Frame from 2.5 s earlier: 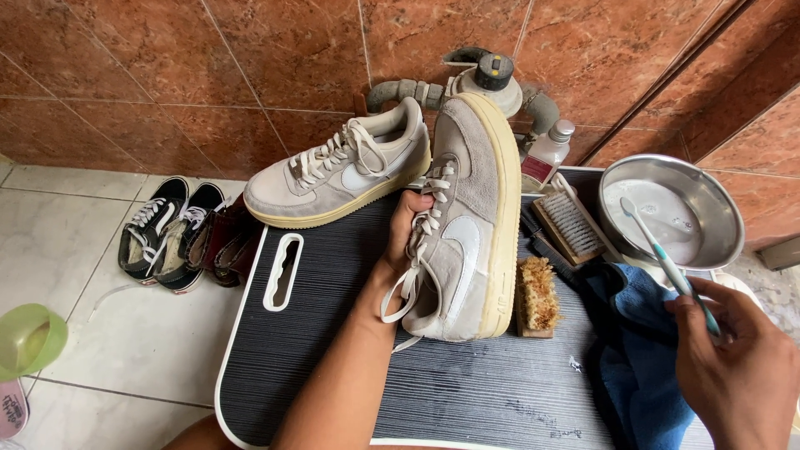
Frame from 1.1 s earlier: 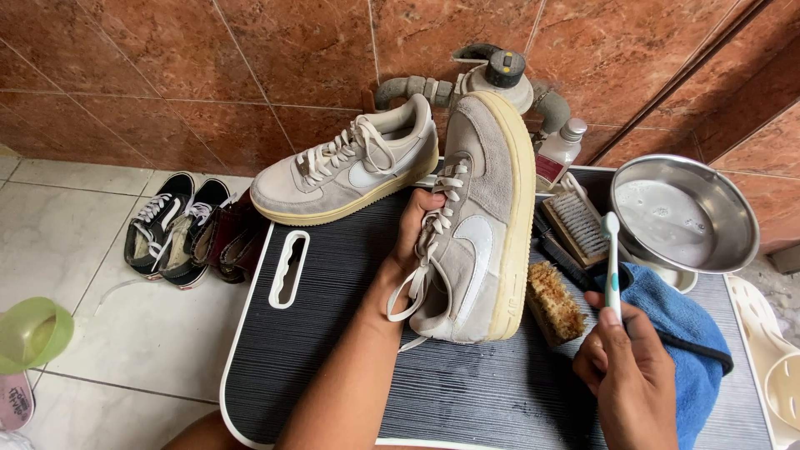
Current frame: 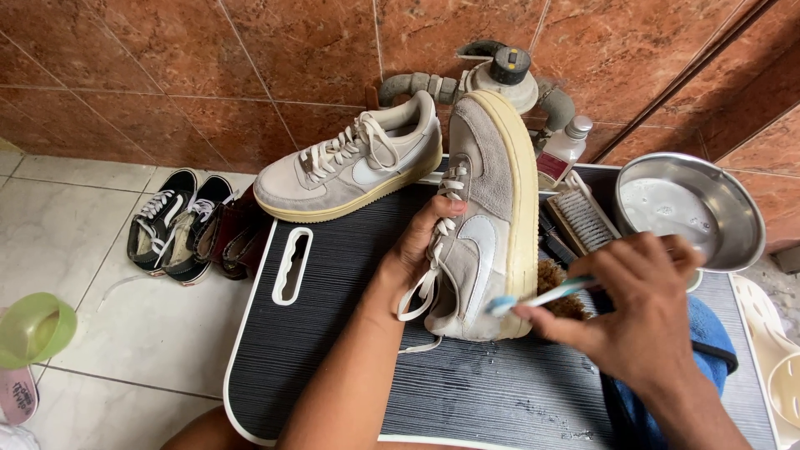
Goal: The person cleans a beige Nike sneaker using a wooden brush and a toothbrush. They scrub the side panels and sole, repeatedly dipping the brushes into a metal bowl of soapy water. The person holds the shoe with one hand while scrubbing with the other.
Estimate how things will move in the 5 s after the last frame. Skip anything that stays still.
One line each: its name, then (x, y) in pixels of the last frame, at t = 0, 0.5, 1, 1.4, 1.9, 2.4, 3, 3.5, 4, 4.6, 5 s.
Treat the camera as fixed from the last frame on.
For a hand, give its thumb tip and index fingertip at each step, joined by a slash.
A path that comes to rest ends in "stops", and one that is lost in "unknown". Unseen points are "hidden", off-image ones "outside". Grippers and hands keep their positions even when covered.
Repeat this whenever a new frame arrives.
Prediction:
white and teal toothbrush: (575, 286) (553, 294) (559, 283) (574, 266) (565, 287) (574, 299) (587, 294) (592, 267) (565, 280) (566, 284) (603, 271)
left hand: (461, 205)/(474, 219) (457, 206)/(469, 211) (460, 205)/(460, 214) (463, 206)/(475, 221) (463, 196)/(475, 179) (465, 188)/(471, 160) (465, 188)/(474, 176) (464, 188)/(474, 189) (461, 190)/(477, 189) (465, 190)/(481, 186) (462, 193)/(475, 190)
right hand: (516, 318)/(571, 285) (493, 339)/(539, 296) (504, 304)/(549, 285) (505, 290)/(570, 273) (493, 323)/(547, 282) (503, 334)/(554, 305) (500, 324)/(577, 316) (518, 300)/(573, 276) (498, 322)/(539, 292) (498, 328)/(543, 297) (520, 302)/(580, 276)

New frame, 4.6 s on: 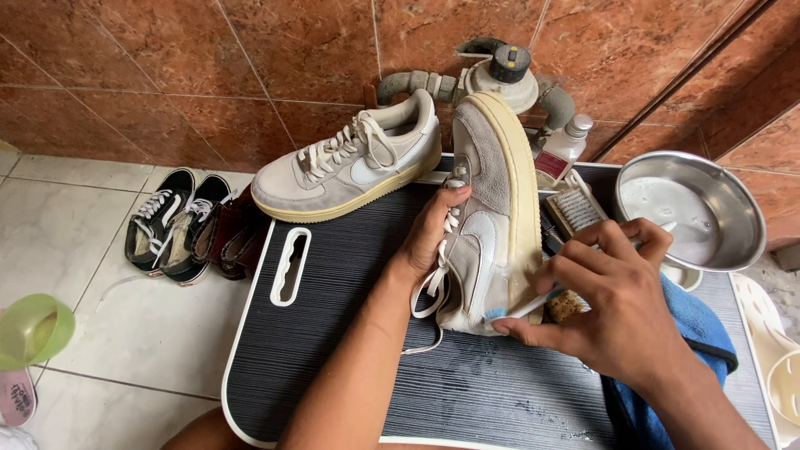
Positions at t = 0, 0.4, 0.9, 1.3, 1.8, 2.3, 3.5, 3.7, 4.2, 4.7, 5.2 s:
white and teal toothbrush: (566, 284) (604, 271) (585, 309) (600, 281) (574, 274) (596, 255) (577, 289) (589, 276) (609, 260) (594, 283) (575, 297)
left hand: (464, 189)/(480, 184) (461, 192)/(474, 189) (460, 192)/(474, 188) (461, 193)/(476, 191) (480, 208)/(486, 165) (482, 212)/(486, 189) (483, 211)/(489, 178) stops
right hand: (498, 328)/(543, 297) (520, 302)/(581, 276) (503, 338)/(559, 325) (513, 307)/(576, 293) (503, 325)/(545, 293) (509, 293)/(570, 268) (505, 336)/(557, 303) (504, 318)/(558, 292) (527, 280)/(597, 267) (512, 321)/(567, 299) (501, 336)/(554, 310)

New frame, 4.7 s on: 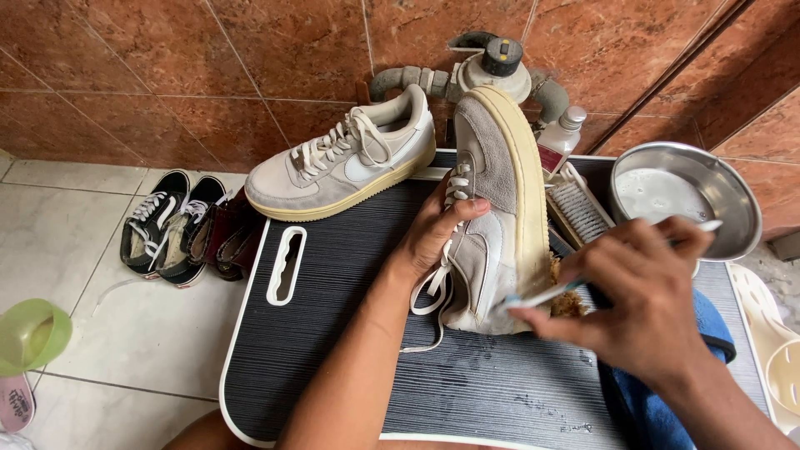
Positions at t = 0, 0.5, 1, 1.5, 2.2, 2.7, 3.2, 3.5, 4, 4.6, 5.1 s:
beige Nike sneaker: (498, 215) (496, 213) (505, 190) (510, 186) (508, 175) (499, 169) (502, 160) (495, 162) (512, 155) (507, 156) (507, 160)
white and teal toothbrush: (590, 275) (572, 290) (578, 267) (568, 259) (561, 259) (564, 254) (559, 232) (550, 228) (549, 235) (569, 219) (522, 242)
left hand: (481, 205)/(487, 170) (479, 202)/(487, 169) (460, 200)/(483, 194) (459, 180)/(482, 164) (438, 187)/(466, 180) (428, 175)/(466, 172) (417, 162)/(474, 158) (420, 158)/(477, 154) (393, 201)/(436, 197) (378, 203)/(421, 199) (380, 198)/(423, 195)
right hand: (509, 315)/(563, 292) (498, 330)/(551, 303) (511, 291)/(560, 271) (501, 279)/(541, 258) (496, 281)/(533, 256) (495, 275)/(539, 262) (488, 243)/(535, 235) (473, 241)/(526, 228) (466, 248)/(541, 237) (481, 224)/(552, 220) (439, 267)/(499, 247)

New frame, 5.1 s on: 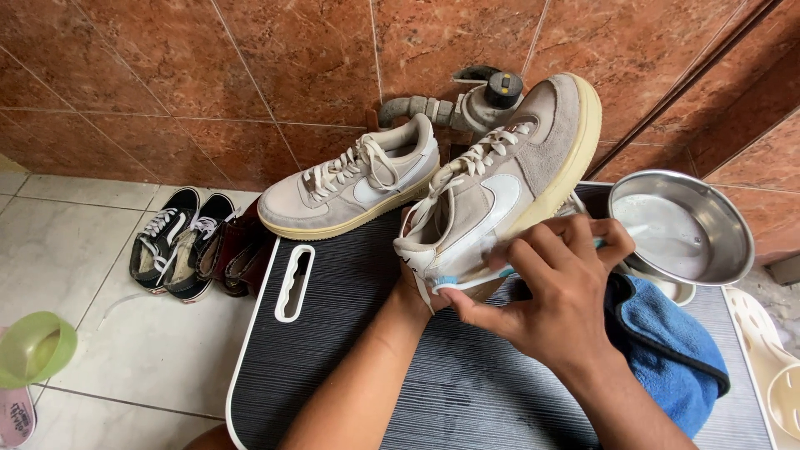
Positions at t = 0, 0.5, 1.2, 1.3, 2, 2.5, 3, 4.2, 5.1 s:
white and teal toothbrush: (522, 267) (539, 257) (524, 274) (567, 255) (532, 274) (585, 251) (545, 272) (530, 287) (543, 276)
left hand: (385, 221)/(427, 218) (386, 218)/(426, 214) (394, 216)/(433, 213) (396, 214)/(434, 211) (396, 221)/(434, 217) (402, 223)/(440, 220) (402, 226)/(440, 223) (395, 235)/(431, 230) (395, 236)/(431, 231)
right hand: (443, 290)/(501, 272) (462, 274)/(528, 258) (446, 298)/(508, 277) (481, 267)/(549, 262) (457, 294)/(517, 278) (504, 249)/(566, 249) (471, 288)/(524, 274) (455, 305)/(511, 291) (463, 291)/(513, 273)

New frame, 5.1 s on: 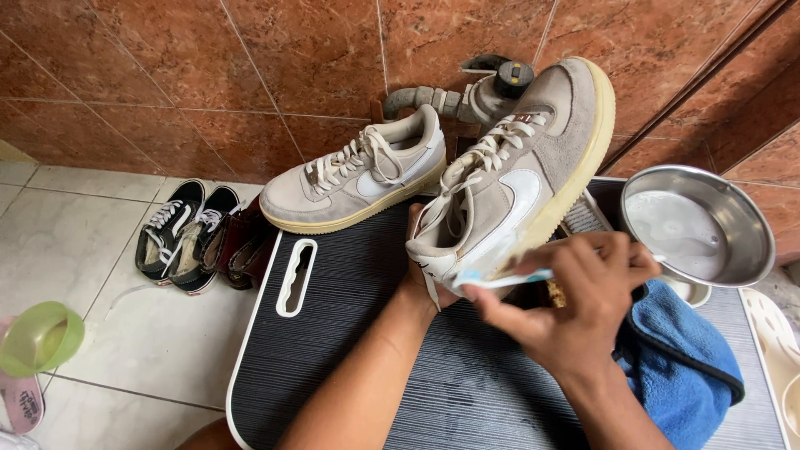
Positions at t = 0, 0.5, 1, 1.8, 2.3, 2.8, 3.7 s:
white and teal toothbrush: (550, 274) (595, 259) (560, 271) (554, 274) (605, 256) (550, 277) (706, 257)
left hand: (399, 230)/(435, 225) (402, 231)/(438, 225) (405, 235)/(441, 230) (401, 235)/(436, 230) (404, 235)/(438, 229) (406, 237)/(439, 232) (413, 238)/(447, 232)
right hand: (466, 288)/(519, 270) (514, 256)/(574, 255) (475, 285)/(532, 269) (472, 292)/(538, 280) (525, 251)/(584, 258) (474, 291)/(533, 283) (719, 259)/(711, 252)

